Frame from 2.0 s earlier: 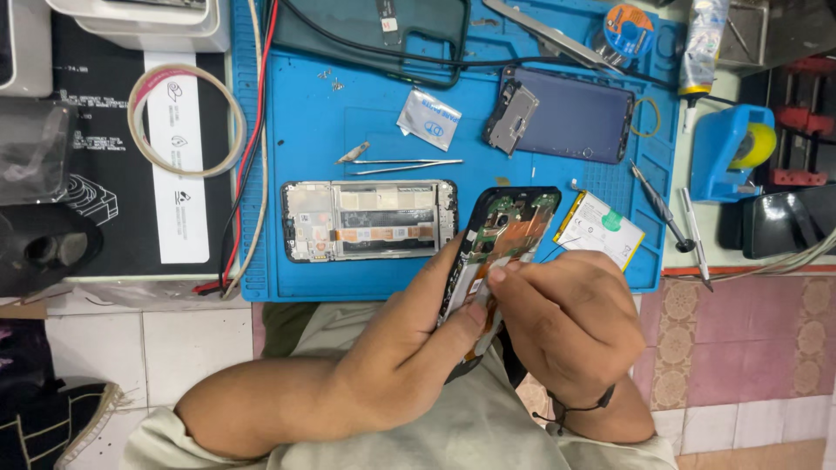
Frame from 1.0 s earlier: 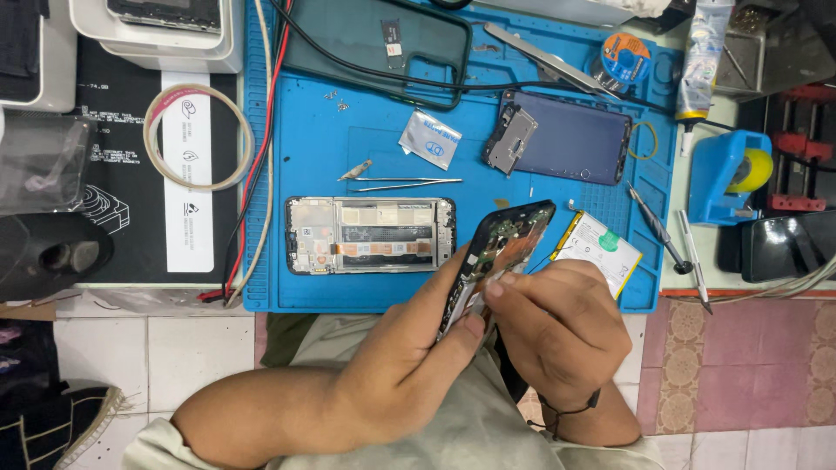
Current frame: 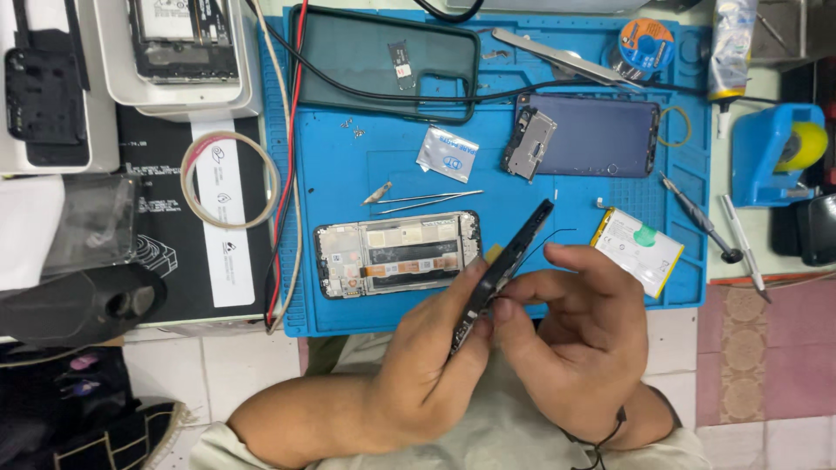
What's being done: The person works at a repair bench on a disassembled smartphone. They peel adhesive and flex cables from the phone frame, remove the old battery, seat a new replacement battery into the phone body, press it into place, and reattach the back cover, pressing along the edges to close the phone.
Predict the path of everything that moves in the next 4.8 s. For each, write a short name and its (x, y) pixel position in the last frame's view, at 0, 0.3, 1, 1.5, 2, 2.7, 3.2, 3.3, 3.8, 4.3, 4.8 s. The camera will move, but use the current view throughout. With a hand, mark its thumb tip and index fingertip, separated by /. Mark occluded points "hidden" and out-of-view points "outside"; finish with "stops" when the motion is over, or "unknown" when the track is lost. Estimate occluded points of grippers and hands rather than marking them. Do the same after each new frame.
opened phone with green circuit board: (496, 274) (476, 270) (482, 274) (463, 281) (468, 278) (499, 286) (472, 282) (462, 281) (490, 278) (462, 277) (468, 284)
left hand: (479, 328)/(476, 252) (460, 324)/(459, 259) (471, 331)/(470, 270) (452, 338)/(448, 278) (455, 336)/(453, 279) (465, 347)/(492, 281) (454, 336)/(464, 273) (451, 335)/(454, 269) (467, 338)/(481, 266) (453, 334)/(453, 266) (457, 342)/(461, 273)
right hand: (506, 311)/(560, 251) (483, 308)/(550, 236) (476, 318)/(535, 237) (473, 314)/(518, 255) (480, 308)/(510, 237) (488, 297)/(495, 232) (481, 303)/(491, 237) (478, 300)/(494, 234) (480, 304)/(520, 234) (482, 296)/(510, 244) (475, 317)/(489, 293)

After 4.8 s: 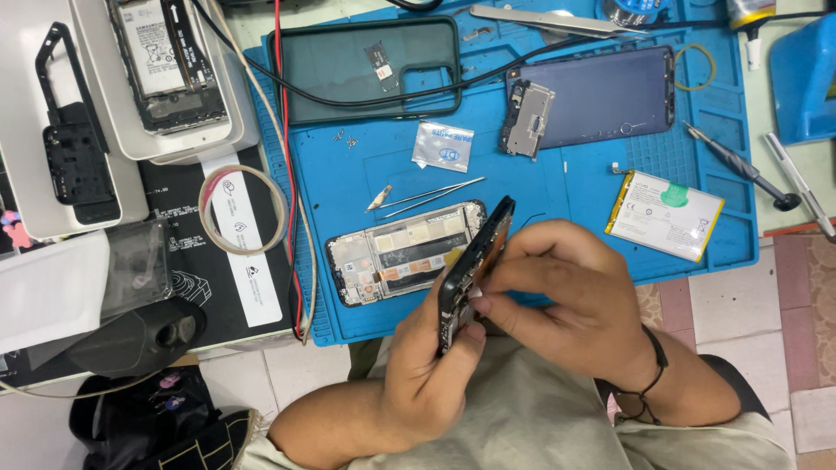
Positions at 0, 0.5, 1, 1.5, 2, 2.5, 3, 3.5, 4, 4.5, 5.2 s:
opened phone with green circuit board: (472, 273) (480, 275) (473, 273) (474, 270) (420, 265) (443, 276) (451, 275) (425, 232) (419, 232) (451, 243) (465, 267)
small rounded white adhesive backing: hidden hidden hidden hidden (544, 272) (573, 233) stops
left hand: (469, 331)/(464, 263) (473, 334)/(467, 264) (469, 334)/(460, 265) (468, 329)/(460, 264) (421, 307)/(416, 238) (429, 317)/(443, 240) (427, 306)/(443, 236) (368, 251)/(414, 185) (348, 248)/(417, 187) (351, 271)/(425, 200) (365, 305)/(432, 226)
right hand: (482, 306)/(489, 281) (494, 302)/(499, 282) (482, 303)/(488, 282) (482, 303)/(491, 278) (556, 281)/(573, 274) (566, 240)/(576, 218) (457, 347)/(465, 257) (486, 321)/(486, 296) (433, 340)/(439, 294) (457, 310)/(443, 299) (473, 325)/(445, 318)

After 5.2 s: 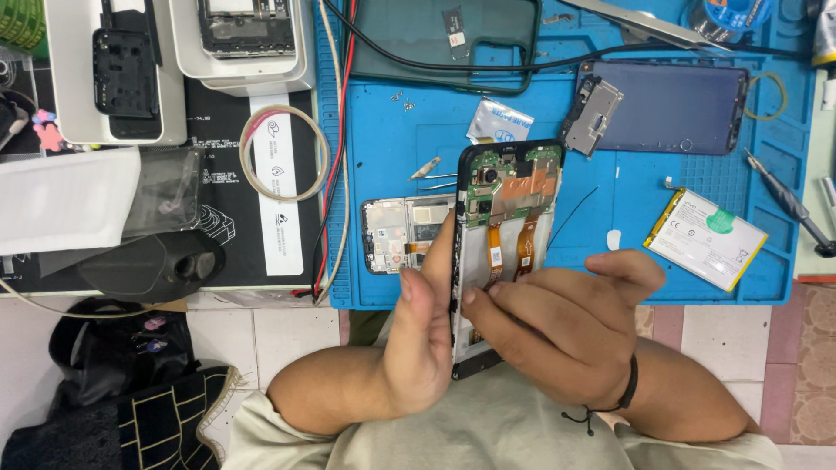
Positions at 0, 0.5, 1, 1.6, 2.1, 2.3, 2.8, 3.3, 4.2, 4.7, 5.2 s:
opened phone with green circuit board: (502, 253) (503, 260) (490, 253) (497, 253) (512, 207) (493, 215) (446, 218) (429, 221) (445, 236) (436, 246) (433, 245)
left hand: (397, 272)/(472, 208) (396, 289)/(474, 212) (380, 286)/(461, 215) (394, 285)/(463, 215) (452, 251)/(481, 171) (429, 257)/(467, 180) (386, 296)/(443, 193) (385, 292)/(438, 200) (394, 303)/(439, 243) (382, 326)/(441, 232) (385, 324)/(434, 272)
right hand: (497, 314)/(473, 301) (497, 319)/(468, 308) (487, 315)/(461, 301) (493, 315)/(466, 302) (504, 270)/(504, 274) (478, 284)/(486, 289) (458, 312)/(497, 239) (455, 319)/(474, 236) (445, 318)/(473, 255) (441, 329)/(467, 279) (438, 325)/(467, 272)

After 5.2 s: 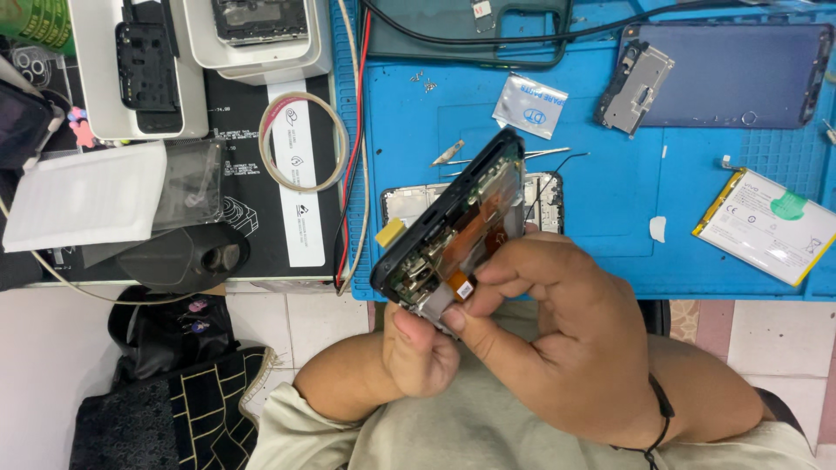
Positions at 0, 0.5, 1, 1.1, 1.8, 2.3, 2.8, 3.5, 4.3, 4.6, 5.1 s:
opened phone with green circuit board: (456, 238) (438, 225) (444, 229) (444, 231) (437, 236) (433, 234) (430, 234) (463, 263) (518, 266) (501, 247) (480, 235)
left hand: (407, 319)/(458, 265) (396, 303)/(462, 261) (398, 323)/(459, 227) (397, 326)/(459, 215) (393, 329)/(441, 225) (402, 325)/(447, 258) (394, 319)/(451, 236) (435, 352)/(452, 256) (450, 350)/(483, 274) (443, 339)/(504, 234) (421, 320)/(486, 230)
right hand: (461, 322)/(491, 267) (461, 325)/(496, 249) (454, 318)/(497, 238) (455, 318)/(496, 249) (451, 318)/(484, 252) (452, 320)/(482, 253) (452, 317)/(483, 253) (460, 346)/(505, 269) (468, 346)/(524, 307) (473, 335)/(520, 305) (479, 328)/(521, 298)

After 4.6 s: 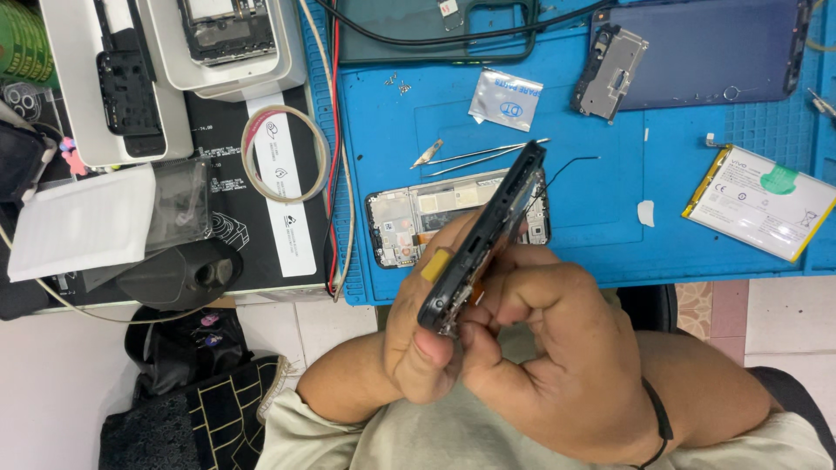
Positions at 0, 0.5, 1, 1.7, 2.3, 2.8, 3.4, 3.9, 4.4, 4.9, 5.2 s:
opened phone with green circuit board: (483, 242) (463, 232) (400, 205) (447, 200) (397, 205) (435, 200) (466, 194) (476, 194) (487, 201) stops
white phone battery with yellow edges: (760, 204) (760, 204) (760, 204) (760, 204) (767, 196) (765, 218) (576, 195) (555, 224) (513, 231) (502, 245) (496, 242)
longer white adhesive backing strip: hidden hidden hidden (445, 279) (668, 166) stops
left hand: (429, 338)/(486, 229) (410, 321)/(471, 226) (314, 233)/(407, 159) (387, 205)/(450, 173) (343, 228)/(415, 168) (367, 217)/(447, 158) (405, 209)/(472, 164) (419, 210)/(463, 166) (432, 217)/(477, 170) (429, 223)/(478, 174) (499, 241)/(478, 174)
right hand: (463, 332)/(506, 299) (469, 324)/(506, 292) (540, 334)/(515, 318) (483, 295)/(457, 278) (710, 190)/(733, 167) (787, 228)/(813, 195) (602, 222)/(619, 175) (581, 232)/(584, 185) (547, 233)/(547, 186) (533, 249)/(530, 199) (529, 249)/(550, 209)

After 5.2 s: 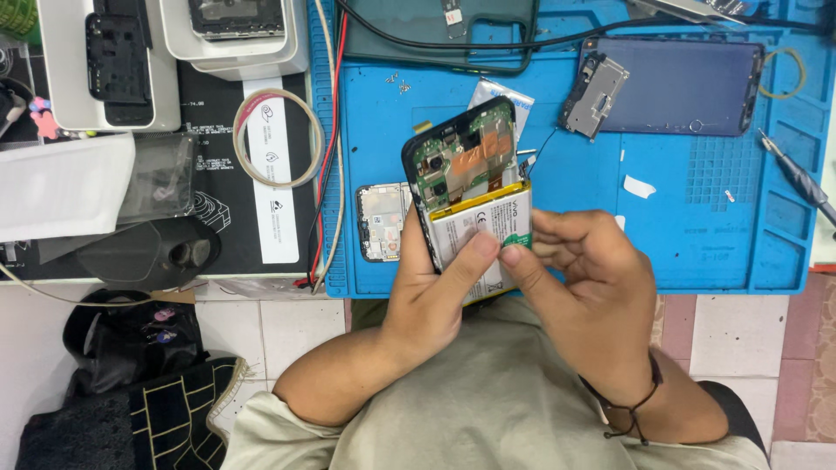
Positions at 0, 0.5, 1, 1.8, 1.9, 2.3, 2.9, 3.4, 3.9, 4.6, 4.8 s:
opened phone with green circuit board: (468, 206) (464, 220) (484, 213) (493, 223) (495, 224) (494, 229) (500, 235) (513, 238) (509, 222) (472, 199) (474, 200)
white phone battery with yellow edges: (481, 243) (474, 252) (497, 245) (504, 253) (503, 253) (500, 260) (502, 263) (512, 263) (513, 246) (484, 230) (486, 232)
left hand: (482, 244)/(467, 179) (471, 254)/(459, 201) (496, 276)/(488, 227) (498, 290)/(494, 225) (498, 289)/(493, 229) (486, 274)/(491, 234) (497, 285)/(497, 231) (489, 261)/(498, 205) (509, 292)/(490, 187) (473, 244)/(460, 180) (470, 244)/(457, 183)
right hand: (510, 254)/(532, 218) (499, 271)/(554, 223) (528, 261)/(538, 236) (528, 281)/(527, 241) (527, 275)/(529, 244) (523, 277)/(530, 255) (526, 280)/(522, 244) (535, 243)/(530, 215) (533, 235)/(528, 199) (553, 271)/(535, 224) (542, 278)/(538, 231)

